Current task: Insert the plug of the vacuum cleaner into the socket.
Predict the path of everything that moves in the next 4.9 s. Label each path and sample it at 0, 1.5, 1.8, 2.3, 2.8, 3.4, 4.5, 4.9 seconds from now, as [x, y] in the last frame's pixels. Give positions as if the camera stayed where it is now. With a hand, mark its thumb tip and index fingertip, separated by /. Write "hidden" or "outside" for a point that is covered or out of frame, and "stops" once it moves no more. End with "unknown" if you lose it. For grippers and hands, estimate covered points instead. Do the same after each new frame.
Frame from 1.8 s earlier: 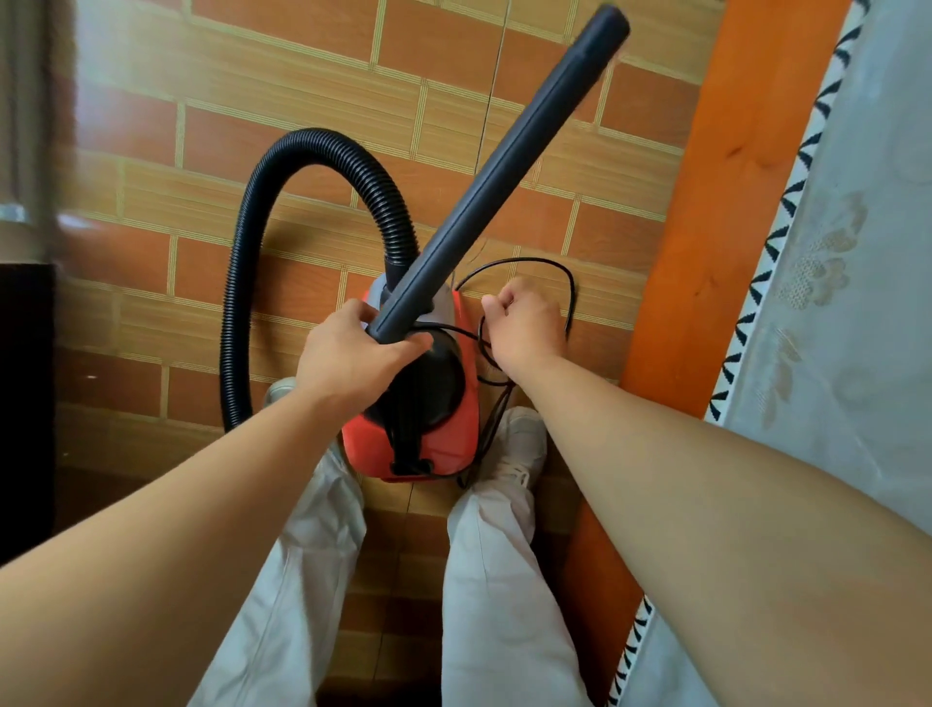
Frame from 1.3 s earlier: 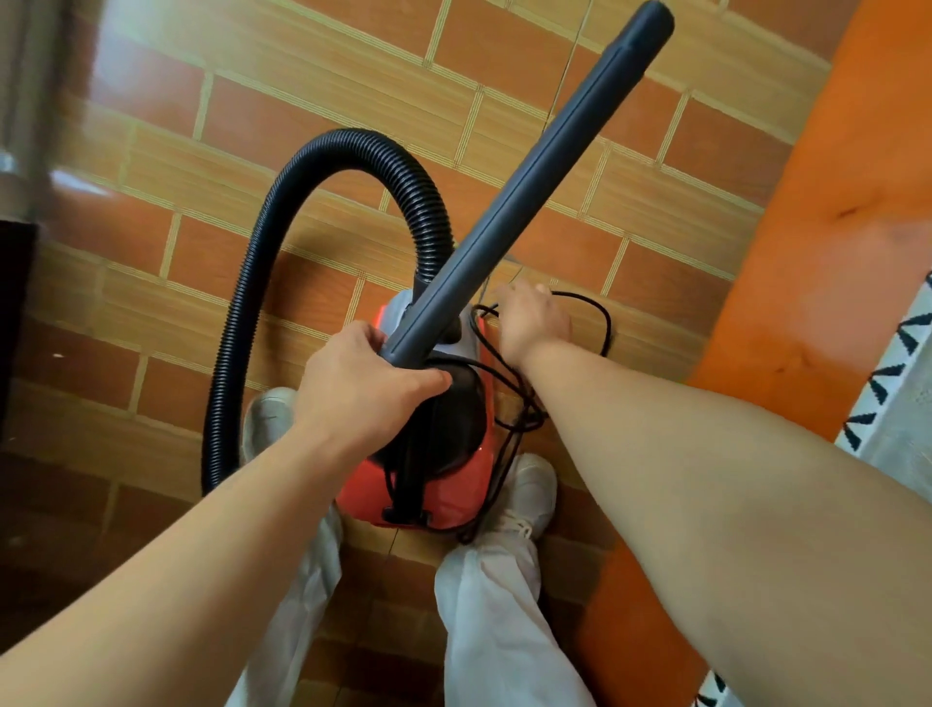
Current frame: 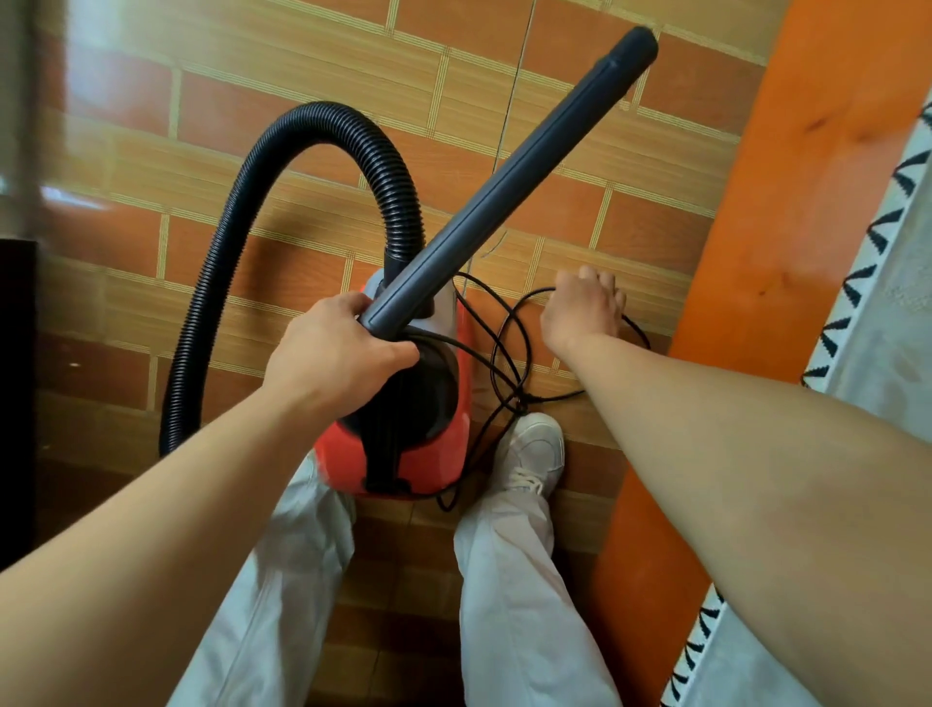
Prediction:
black vacuum wand with hose: [498, 201] [413, 165] [446, 190] [428, 274] [394, 292] [352, 311] stops
black power cord with plug: [513, 379] [460, 483] [456, 481] [453, 487] [451, 491] [445, 514] [518, 458] [524, 462]
left hand: [413, 344]/[389, 321] [329, 297]/[317, 288] [337, 312]/[330, 285] [318, 331]/[313, 283] [314, 340]/[301, 285] [329, 386]/[334, 366] [417, 506]/[426, 495] [417, 512]/[427, 484]
right hand: [566, 294]/[563, 286] [423, 347]/[419, 349] [421, 339]/[417, 335] [419, 341]/[416, 327] [418, 342]/[416, 330] [423, 372]/[415, 360] [479, 516]/[499, 493] [521, 515]/[522, 505]

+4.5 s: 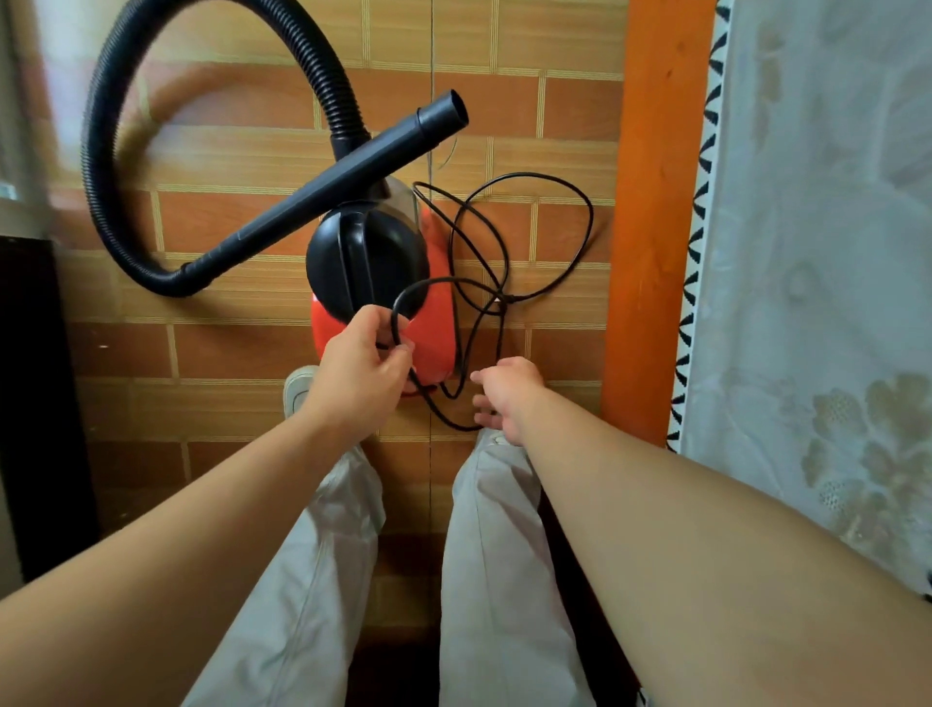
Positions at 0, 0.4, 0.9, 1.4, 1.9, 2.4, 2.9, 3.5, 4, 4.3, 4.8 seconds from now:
black power cord with plug: [495, 303] [502, 307] [500, 311] [540, 304] [538, 320] [539, 311] [504, 325] [833, 194] hidden hidden hidden
left hand: [404, 338]/[410, 328] [404, 341]/[409, 318] [400, 320]/[406, 291] [428, 270]/[436, 240] [533, 353]/[534, 312] [546, 324]/[531, 303] [491, 313]/[495, 299] [591, 343]/[594, 355] unknown
right hand: [478, 379]/[497, 366] [518, 374]/[520, 373] [516, 382]/[504, 366] [559, 335]/[538, 328] [557, 240]/[552, 242] [572, 181]/[563, 178] [508, 348]/[508, 351] [870, 238]/[779, 302] unknown

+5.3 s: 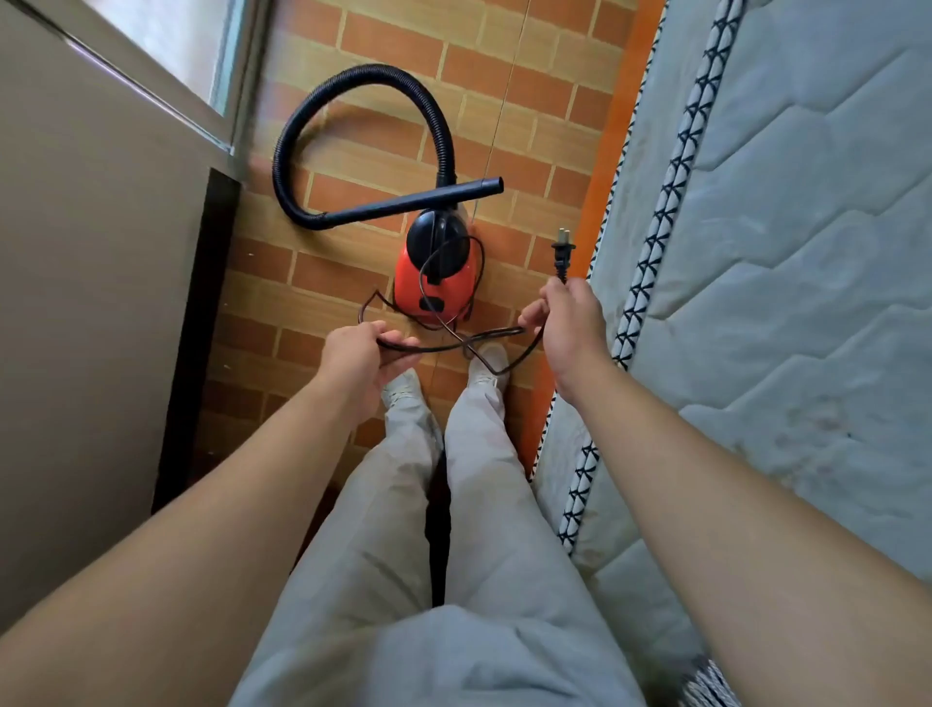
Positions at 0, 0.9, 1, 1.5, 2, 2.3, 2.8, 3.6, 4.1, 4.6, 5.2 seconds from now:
black power cord with plug: [562, 252] [670, 77] outside hidden hidden hidden hidden hidden hidden hidden outside
left hand: [378, 338]/[387, 331] [360, 302]/[376, 296] [357, 298]/[370, 294] [408, 181]/[418, 157] unknown
right hand: [555, 284]/[538, 298] [668, 119]/[649, 139] [700, 47]/[680, 71] outside unknown

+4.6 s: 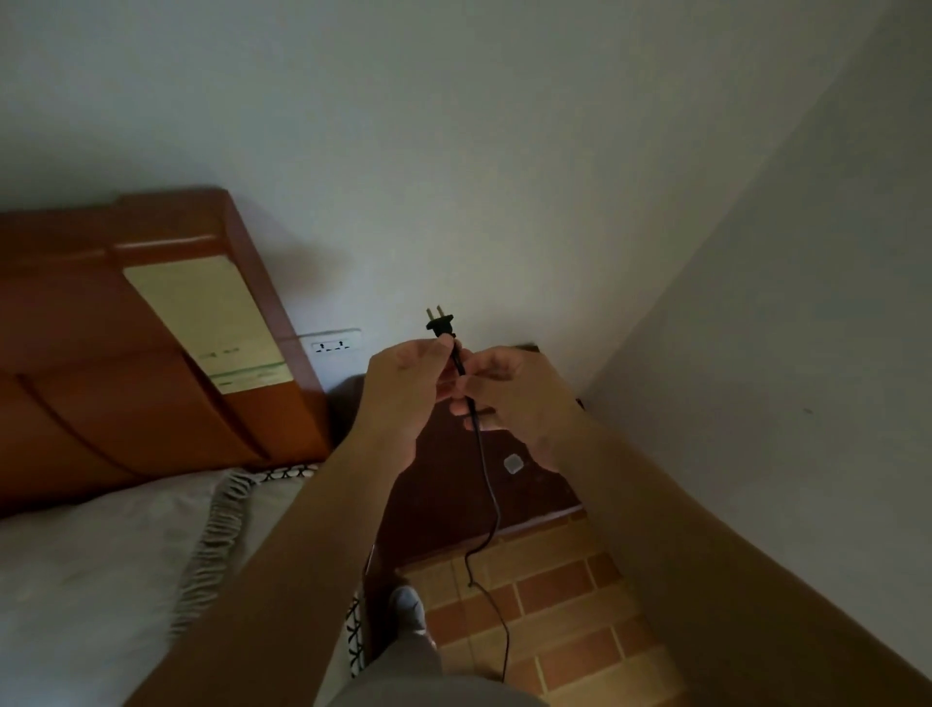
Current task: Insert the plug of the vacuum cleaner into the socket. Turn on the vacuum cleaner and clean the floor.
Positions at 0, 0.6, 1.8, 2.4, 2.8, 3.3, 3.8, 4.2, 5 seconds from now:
black power cord with plug: [441, 327] [386, 371] [342, 357] stops
left hand: [446, 342]/[463, 354] [388, 385]/[404, 385] [335, 419]/[344, 420] [331, 452]/[336, 452] [328, 453]/[333, 453] [328, 447]/[333, 445] [327, 451]/[331, 447] [346, 463]/[353, 459] [530, 537]/[538, 539]
right hand: [462, 383]/[462, 378] [395, 390]/[387, 402] [347, 372]/[339, 374] [347, 374]/[339, 373] [344, 371]/[335, 374] [345, 369]/[337, 371] [343, 365]/[337, 371] [420, 366]/[417, 375] [779, 677]/[758, 675]

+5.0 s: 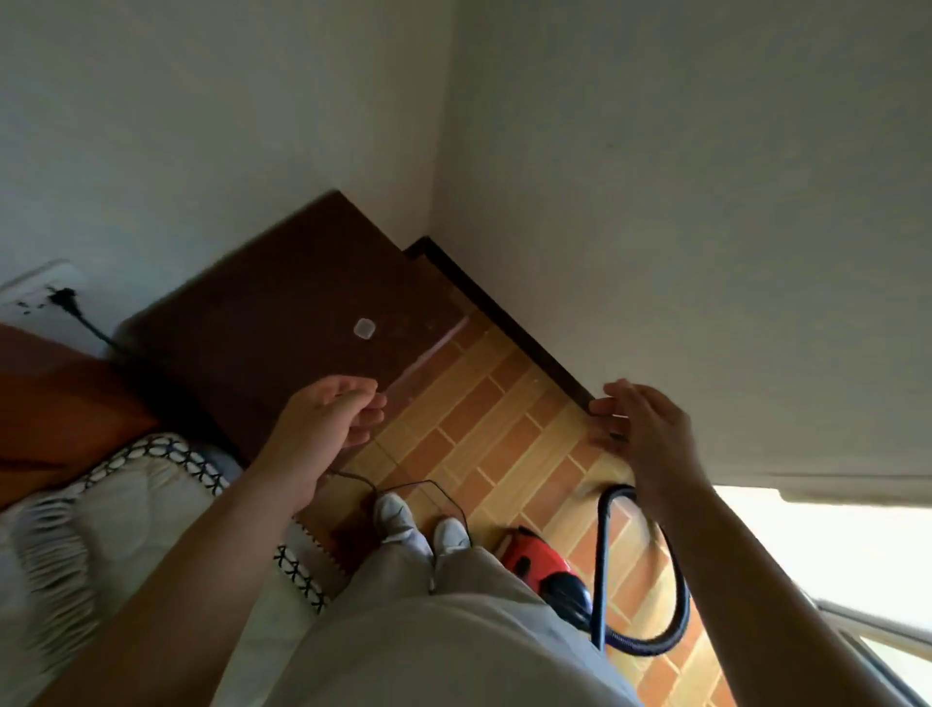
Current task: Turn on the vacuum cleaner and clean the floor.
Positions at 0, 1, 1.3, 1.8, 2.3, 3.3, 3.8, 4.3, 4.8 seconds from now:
red and black vacuum cleaner: [548, 580] [548, 580] [548, 580] [548, 580] [548, 580] [553, 585] [556, 553] [561, 543] [563, 549]
black vacuum wand with hose: [600, 576] [600, 576] [600, 576] [600, 576] [600, 576] [600, 576] [600, 576] [607, 561] [621, 578]
left hand: [368, 390]/[378, 387] [663, 512]/[658, 518] [685, 516]/[677, 523] [724, 556]/[715, 561] [744, 611]/[740, 614] [568, 612]/[568, 596] [575, 572]/[577, 561] [591, 555]/[594, 544] [603, 551]/[609, 538]
right hand: [616, 388]/[601, 395] outside outside outside outside [595, 604]/[584, 613] [600, 573]/[589, 579] [625, 579]/[596, 583] [649, 612]/[633, 607]

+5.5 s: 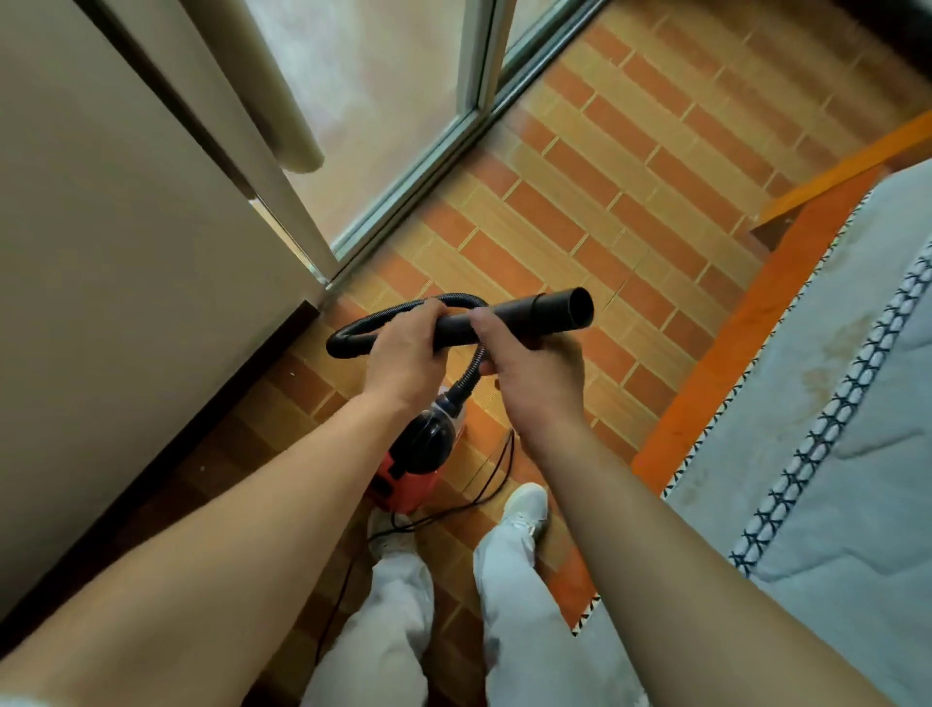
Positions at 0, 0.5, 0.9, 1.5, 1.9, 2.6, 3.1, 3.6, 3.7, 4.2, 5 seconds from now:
black vacuum wand with hose: [473, 325] outside hidden hidden hidden [284, 169] [321, 298] [340, 392] [345, 402] [349, 426] [359, 434]
left hand: [443, 336]/[449, 323] [636, 128]/[642, 10] unknown

